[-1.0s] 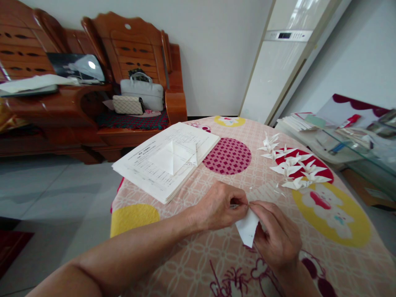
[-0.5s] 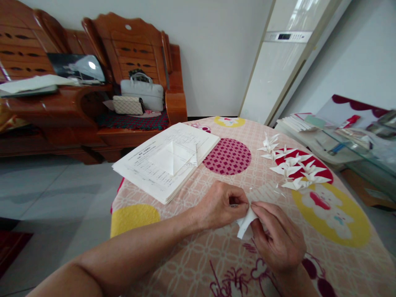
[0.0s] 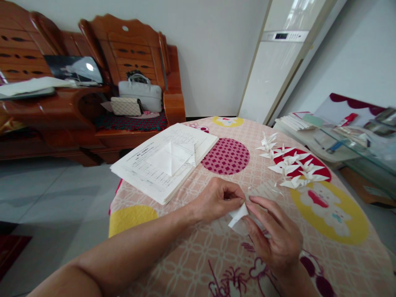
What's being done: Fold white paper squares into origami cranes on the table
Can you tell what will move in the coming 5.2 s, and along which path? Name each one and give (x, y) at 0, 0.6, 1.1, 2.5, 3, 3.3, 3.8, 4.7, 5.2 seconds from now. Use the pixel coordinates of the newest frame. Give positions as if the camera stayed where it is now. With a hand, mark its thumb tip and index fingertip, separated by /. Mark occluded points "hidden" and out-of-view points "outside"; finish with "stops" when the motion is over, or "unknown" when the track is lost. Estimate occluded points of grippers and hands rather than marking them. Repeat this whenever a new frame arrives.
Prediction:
partly folded white origami paper: (239, 219) (238, 208) (234, 207) (234, 212) (233, 211) (232, 211) (229, 209) (225, 207) (226, 207)
left hand: (244, 203)/(246, 208) (236, 199)/(234, 201) (226, 195)/(236, 192) (225, 211)/(224, 212) (224, 210)/(224, 212) (220, 206)/(221, 210) (216, 203)/(217, 205) (211, 195)/(219, 198) (220, 200)/(221, 201)
right hand: (249, 219)/(247, 206) (248, 213)/(245, 205) (245, 217)/(243, 222) (245, 218)/(244, 225) (246, 218)/(243, 226) (245, 218)/(243, 229) (241, 218)/(234, 213) (237, 217)/(230, 207) (236, 217)/(229, 207)

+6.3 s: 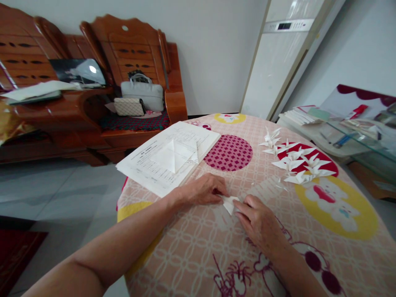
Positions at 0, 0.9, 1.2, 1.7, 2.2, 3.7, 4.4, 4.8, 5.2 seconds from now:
partly folded white origami paper: (230, 204) (239, 209) (239, 208) (237, 209) (235, 207) (234, 211) (238, 204) stops
left hand: (224, 202)/(231, 201) (232, 207)/(237, 207) (232, 207)/(236, 207) (231, 207)/(234, 209) (231, 206)/(236, 199) (235, 205)/(237, 206) (236, 223)/(240, 222) stops
right hand: (241, 213)/(233, 207) (259, 210)/(255, 212) (249, 201)/(245, 200) (242, 202)/(243, 206) (242, 206)/(247, 211) (246, 209)/(251, 217) (248, 200)/(240, 197) (244, 197)/(239, 198) (243, 198)/(240, 199)

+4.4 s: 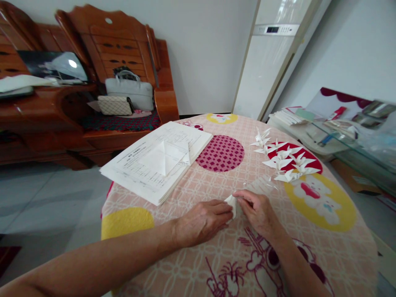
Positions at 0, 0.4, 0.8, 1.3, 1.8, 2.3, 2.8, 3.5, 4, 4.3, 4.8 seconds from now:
partly folded white origami paper: (231, 205) (231, 205) (230, 207) (231, 204) (232, 202) (232, 202) (231, 205) (228, 212) (230, 212) (231, 212) (226, 211)
left hand: (229, 225)/(233, 222) (229, 225)/(235, 222) (229, 225)/(234, 222) (228, 225)/(235, 221) (229, 223)/(235, 223) (228, 223)/(237, 224) (227, 224)/(238, 227) (223, 228)/(233, 205) (224, 228)/(236, 209) (224, 228)/(237, 211) (223, 223)/(232, 186)
right hand: (240, 200)/(233, 198) (237, 197)/(232, 199) (235, 198)/(232, 199) (238, 199)/(237, 196) (238, 198)/(236, 193) (240, 193)/(238, 193) (238, 199)/(228, 195) (238, 199)/(231, 200) (236, 197)/(230, 195) (233, 193)/(232, 194) (234, 202)/(237, 198)

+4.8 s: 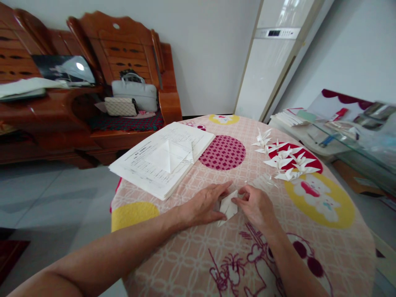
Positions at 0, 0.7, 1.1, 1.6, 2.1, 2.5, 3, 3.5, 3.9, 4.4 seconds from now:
partly folded white origami paper: (228, 207) (227, 209) (230, 203) (231, 206) (231, 214) (236, 207) (236, 205) stops
left hand: (226, 218)/(234, 183) (231, 200)/(233, 189) (234, 192)/(232, 185) (234, 189)/(225, 193) (232, 187)/(222, 194) (228, 185)/(220, 194) (219, 196)/(216, 201) (226, 206)/(232, 211) (231, 212)/(232, 212) (232, 211)/(229, 212)
right hand: (236, 199)/(238, 196) (235, 206)/(232, 190) (236, 196)/(234, 203) (233, 202)/(232, 208) (231, 210)/(234, 220) (237, 199)/(235, 210) (249, 198)/(245, 202) (240, 212)/(235, 214) (239, 214)/(237, 215) (238, 213)/(239, 217)

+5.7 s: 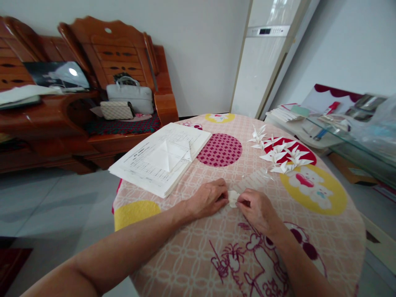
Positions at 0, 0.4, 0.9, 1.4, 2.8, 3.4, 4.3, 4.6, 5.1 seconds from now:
left hand: (227, 201)/(226, 202) (227, 198)/(225, 201) (228, 197)/(223, 200) (231, 200)/(224, 200) (233, 201)/(228, 197) (237, 191)/(237, 191) (232, 206)/(237, 207) (235, 207)/(235, 209) (234, 205)/(231, 208)
right hand: (240, 202)/(239, 207) (240, 202)/(239, 207) (240, 201)/(238, 206) (239, 201)/(240, 205) (252, 184)/(253, 192) (241, 190)/(241, 197) (242, 199)/(237, 205) (245, 206)/(238, 208) (240, 207)/(239, 214)

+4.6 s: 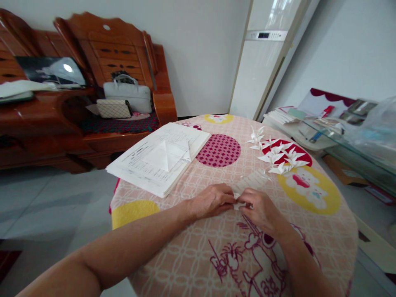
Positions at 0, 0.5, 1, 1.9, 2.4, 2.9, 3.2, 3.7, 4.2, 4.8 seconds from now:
left hand: (234, 207)/(234, 209) (233, 205)/(230, 208) (232, 203)/(233, 205) (234, 203)/(237, 205) (232, 202)/(233, 204) (231, 200)/(230, 202) (231, 199)/(230, 202) (230, 199)/(229, 201) stops
right hand: (243, 206)/(237, 208) (238, 208)/(238, 214) (241, 205)/(238, 210) (243, 205)/(240, 211) (243, 205)/(240, 210) (243, 205)/(242, 212) (242, 204)/(241, 211) (240, 204)/(241, 209) (249, 210)/(248, 213) (240, 204)/(246, 210)

